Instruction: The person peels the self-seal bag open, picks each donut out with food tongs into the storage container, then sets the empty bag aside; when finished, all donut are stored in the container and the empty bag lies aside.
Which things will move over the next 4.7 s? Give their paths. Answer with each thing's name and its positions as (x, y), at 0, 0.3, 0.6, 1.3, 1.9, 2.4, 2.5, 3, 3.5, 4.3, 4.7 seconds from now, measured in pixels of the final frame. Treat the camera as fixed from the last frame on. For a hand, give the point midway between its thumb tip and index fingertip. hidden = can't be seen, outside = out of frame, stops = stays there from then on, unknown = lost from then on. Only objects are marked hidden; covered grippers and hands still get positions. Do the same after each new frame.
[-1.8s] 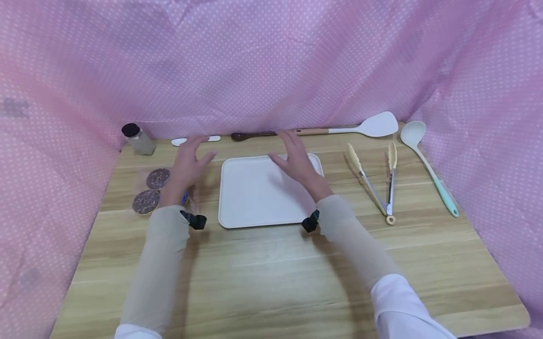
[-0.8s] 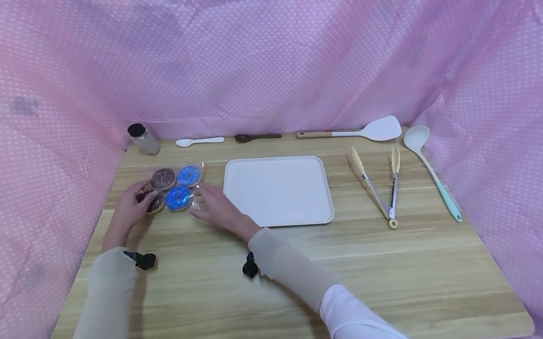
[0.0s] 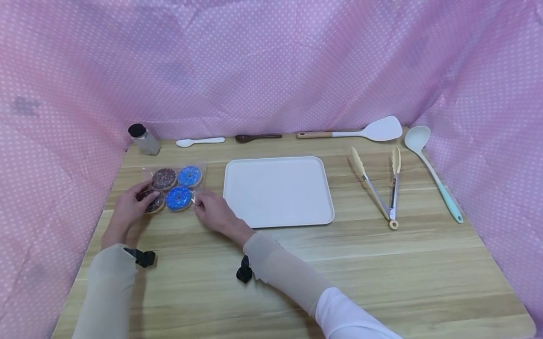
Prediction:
right hand: (192, 209) (200, 205) (192, 201) (196, 197) (196, 188) (193, 184) (195, 184) (200, 181) (197, 176) (209, 170) (198, 171)

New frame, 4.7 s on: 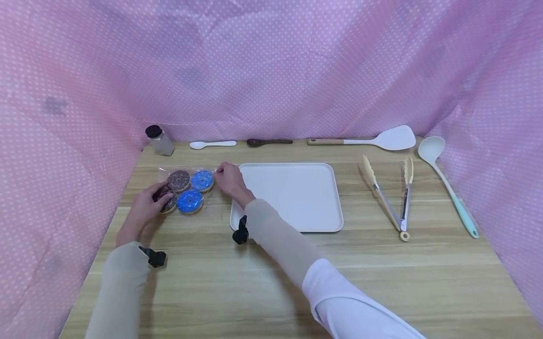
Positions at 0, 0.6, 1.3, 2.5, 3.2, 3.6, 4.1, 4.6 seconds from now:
right hand: (211, 173) (219, 174) (225, 173) (226, 176) (220, 196) stops

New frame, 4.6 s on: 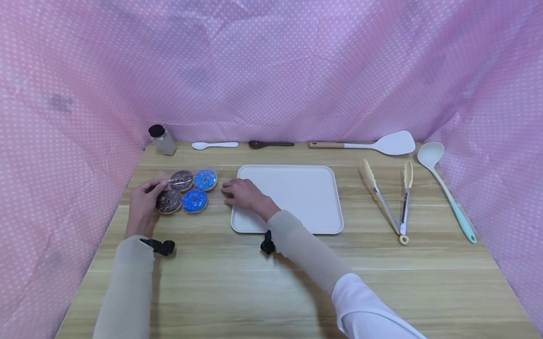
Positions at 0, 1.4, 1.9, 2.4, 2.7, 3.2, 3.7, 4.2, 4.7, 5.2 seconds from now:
metal food tongs with cream tips: (393, 202) (393, 202) (393, 202) (393, 202) (393, 202) (395, 202) (396, 203) (395, 200) (383, 183) (335, 179)

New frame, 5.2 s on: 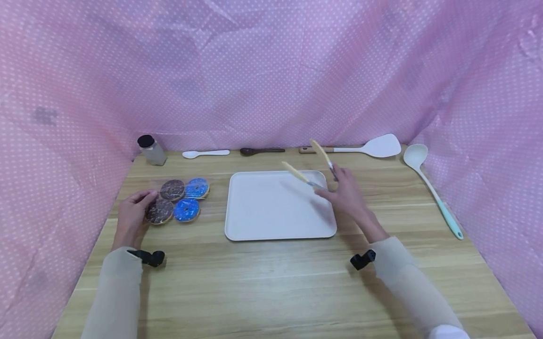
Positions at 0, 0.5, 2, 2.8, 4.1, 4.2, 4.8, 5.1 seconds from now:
metal food tongs with cream tips: (325, 182) (279, 189) (250, 190) (237, 192) (253, 192) (255, 192) (271, 191) (287, 190)
light blue sprinkled donut: (197, 188) (197, 188) (197, 188) (197, 188) (213, 185) (214, 185) (230, 183) (248, 181)
right hand: (323, 177) (275, 188) (244, 192) (232, 193) (248, 193) (250, 194) (267, 193) (284, 192)

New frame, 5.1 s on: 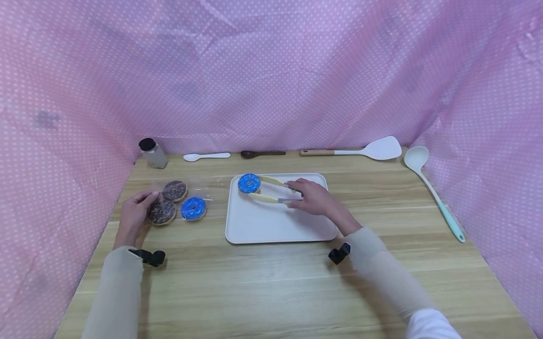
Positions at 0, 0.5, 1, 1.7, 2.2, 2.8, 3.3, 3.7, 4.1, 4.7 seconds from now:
metal food tongs with cream tips: (288, 193) (297, 196) (292, 193) (258, 194) (249, 194) (242, 202) (236, 204) (236, 203) (241, 199) (260, 196)
light blue sprinkled donut: (249, 184) (260, 185) stops
deep blue sprinkled donut: (193, 208) (193, 208) (193, 208) (193, 208) (193, 208) (193, 208) (191, 213) (191, 213) (198, 204) (216, 198)
right hand: (284, 195) (295, 198) (289, 193) (253, 195) (243, 196) (237, 203) (230, 205) (228, 204) (236, 200) (257, 197)

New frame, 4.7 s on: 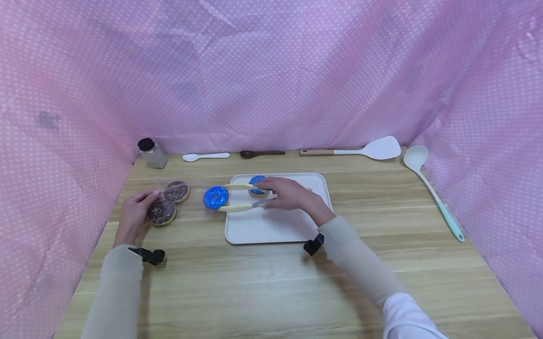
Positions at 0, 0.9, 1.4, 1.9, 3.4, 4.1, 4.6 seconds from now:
metal food tongs with cream tips: (260, 196) (307, 188) (325, 192) (325, 196) (247, 196) (224, 197) (217, 197)
deep blue sprinkled donut: (216, 198) (263, 179) (284, 180) (285, 185) stops
right hand: (256, 197) (304, 189) (322, 193) (324, 196) (241, 197) (220, 198) (213, 199)

